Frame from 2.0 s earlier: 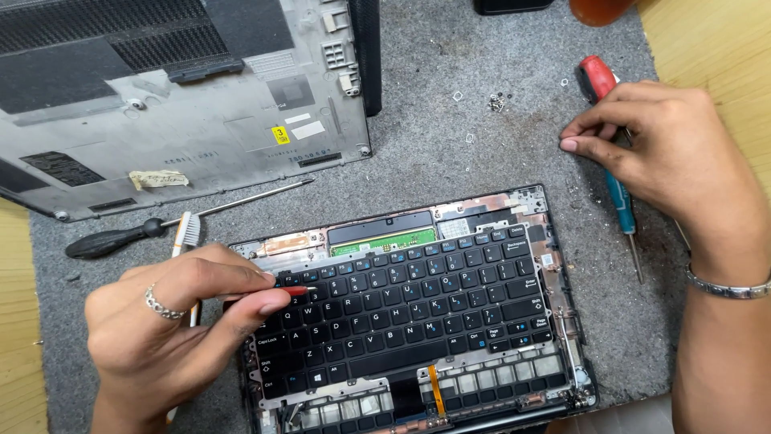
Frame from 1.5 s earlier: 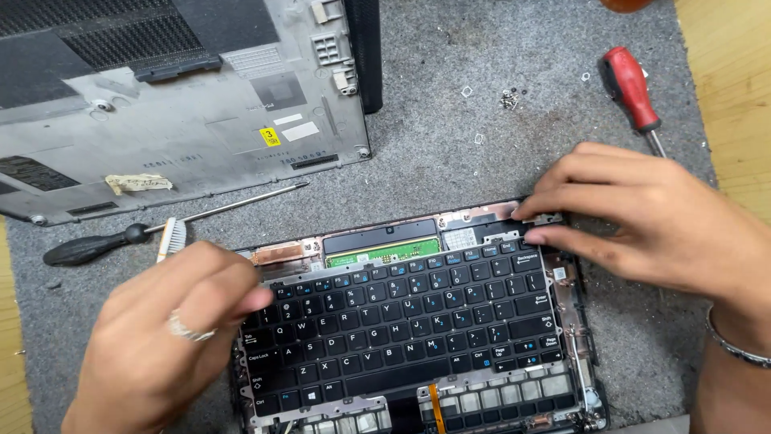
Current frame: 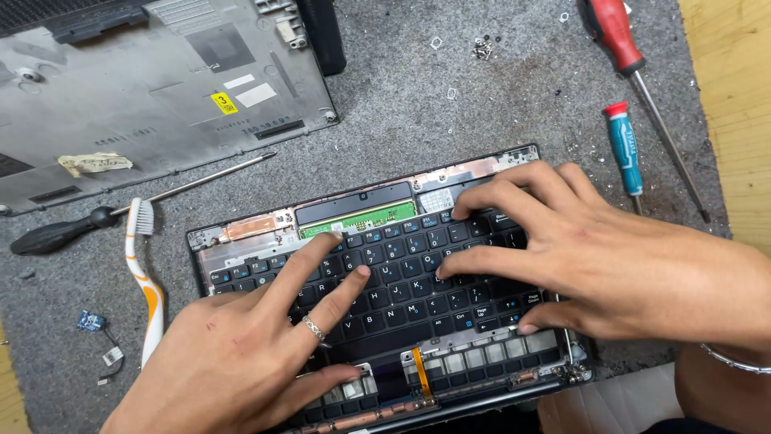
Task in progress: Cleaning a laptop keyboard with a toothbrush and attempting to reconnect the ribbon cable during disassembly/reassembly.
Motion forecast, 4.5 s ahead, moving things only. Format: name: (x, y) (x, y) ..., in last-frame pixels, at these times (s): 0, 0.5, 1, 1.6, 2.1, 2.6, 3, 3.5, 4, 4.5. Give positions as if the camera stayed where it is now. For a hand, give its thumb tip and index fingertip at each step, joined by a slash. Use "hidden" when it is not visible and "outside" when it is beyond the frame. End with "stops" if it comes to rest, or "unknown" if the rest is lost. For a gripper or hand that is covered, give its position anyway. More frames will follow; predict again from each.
black laptop keyboard: (379, 295) (381, 291) (387, 286) (381, 283) (372, 283) (364, 290) (364, 287) (367, 286) (370, 271) (368, 257)
silver metal keyboard backing plate: (404, 352) (394, 354) (394, 359) (388, 357) (373, 374) (375, 393) (380, 385) (381, 386) (386, 370) (373, 351)
left hand: (359, 375)/(356, 272) (362, 371)/(354, 283) (360, 366)/(353, 290) (350, 367)/(350, 293) (328, 361)/(357, 328) (313, 351)/(351, 320) (309, 346)/(355, 300) (288, 324)/(343, 273) (293, 322)/(321, 269) (301, 299)/(277, 266)
right hand: (523, 325)/(445, 267) (526, 337)/(454, 290) (522, 323)/(464, 290) (525, 327)/(494, 308) (527, 354)/(482, 322) (513, 349)/(481, 314) (514, 320)/(471, 286) (519, 305)/(480, 280) (508, 280)/(499, 252) (534, 240)/(499, 236)

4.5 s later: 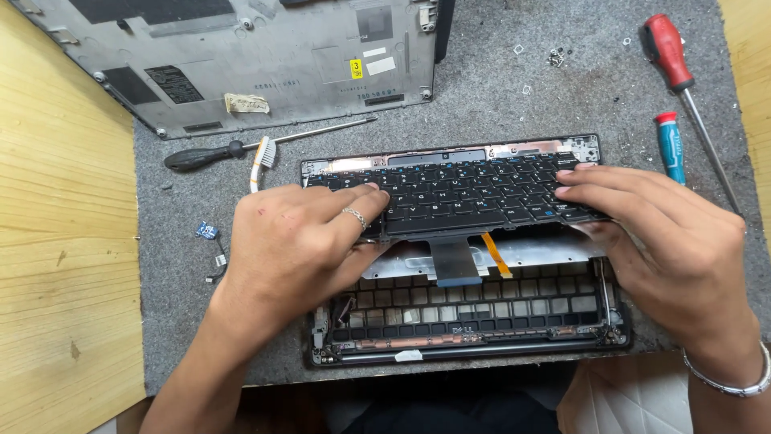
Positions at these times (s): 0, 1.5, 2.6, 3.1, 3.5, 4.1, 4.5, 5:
black laptop keyboard: (455, 199) (452, 171) (459, 167) (464, 169) (474, 163) (476, 172) (464, 172) (473, 231)
silver metal keyboard backing plate: (464, 257) (449, 229) (449, 226) (455, 229) (457, 225) (457, 230) (442, 227) (506, 278)
thin red precision screwdriver: hidden (285, 196) (301, 205) hidden hidden hidden hidden (384, 341)
left hand: (386, 235)/(378, 200) (379, 176)/(345, 169) (382, 184)/(343, 194) (377, 180)/(351, 188) (381, 177)/(349, 181) (377, 185)/(349, 193) (376, 185)/(359, 184) (407, 271)/(397, 288)
right hand: (593, 203)/(565, 195) (593, 173)/(580, 141) (603, 172)/(627, 158) (583, 194)/(609, 168) (584, 195)/(623, 177) (599, 198)/(603, 186) (573, 239)/(567, 209) (551, 326)/(513, 291)

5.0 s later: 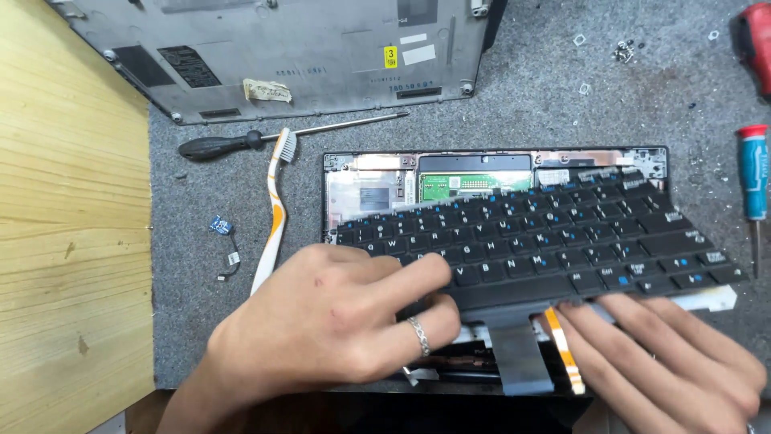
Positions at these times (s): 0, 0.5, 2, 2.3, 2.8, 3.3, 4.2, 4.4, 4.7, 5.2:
black laptop keyboard: (516, 253) (507, 307) (500, 305) stops
silver metal keyboard backing plate: (554, 316) (512, 372) (502, 363) stops
thin red precision screwdriver: (410, 375) hidden hidden (464, 220) (469, 221) (473, 222) (481, 225) (476, 225) (462, 219) (449, 203)
left hand: (439, 296)/(427, 314) (458, 356)/(482, 355) (441, 222)/(463, 218) (456, 202)/(465, 209) (471, 213)/(479, 214) (505, 231)/(464, 252) (500, 241)/(514, 202) (497, 239)/(480, 230) (467, 204)/(463, 206) (451, 190)/(452, 199)
right hand: (606, 378)/(554, 322) (556, 400)/(533, 374) (577, 311)/(577, 296) (492, 224)/(478, 210) (498, 233)/(487, 217) (491, 238)/(486, 240) (496, 236)/(477, 226) (489, 237)/(477, 230) (497, 224)/(468, 211) (503, 226)/(499, 207)

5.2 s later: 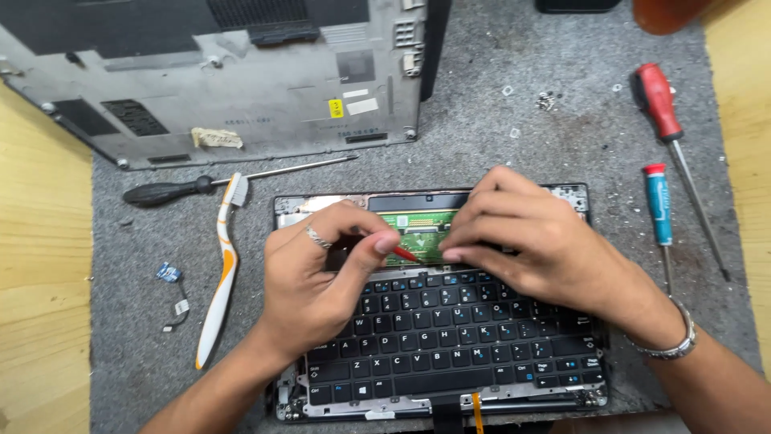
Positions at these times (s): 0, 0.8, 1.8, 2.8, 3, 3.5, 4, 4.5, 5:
thin red precision screwdriver: (390, 247) (373, 239) (522, 287) (566, 245) (574, 237) hidden hidden hidden (591, 251)
left hand: (391, 235)/(394, 242) (370, 229)/(370, 232) (531, 281)/(521, 272) (591, 253)/(578, 245) (592, 253)/(578, 248) (595, 258)/(586, 250) (606, 265)/(564, 250) (584, 242)/(607, 228) (585, 261)/(584, 251)
right hand: (446, 263)/(441, 246) (627, 155)/(619, 135) (592, 185)/(581, 166) (567, 251)/(595, 250) (571, 259)/(588, 259) (570, 260)/(598, 258) (569, 255)/(575, 268) (569, 252)/(535, 257) (575, 275)/(565, 275)

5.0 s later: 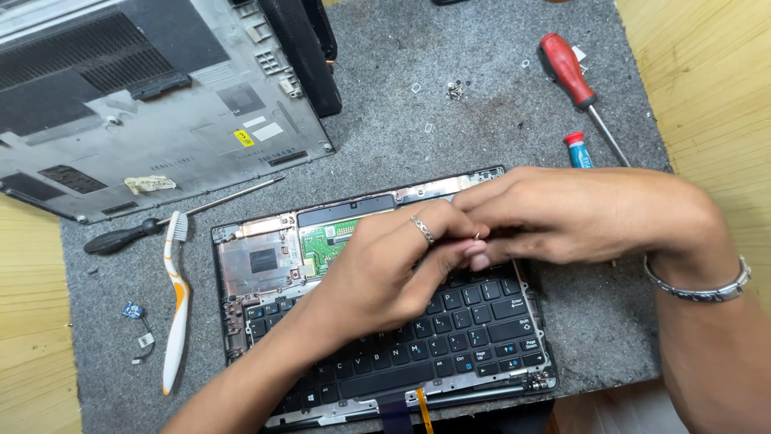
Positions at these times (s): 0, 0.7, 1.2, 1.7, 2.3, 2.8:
thin red precision screwdriver: (477, 237) (457, 234) (442, 231) (168, 227) (68, 274) (191, 319)
left hand: (472, 249)/(470, 239) (467, 236)/(419, 247) (442, 221)/(398, 243) (135, 214)/(132, 231) (35, 266)/(28, 264) (191, 313)/(206, 295)
right hand: (469, 264)/(473, 264) (474, 250)/(477, 243) (474, 243)/(477, 246) (524, 139)/(520, 127) (550, 129)/(538, 97) (296, 303)/(287, 278)

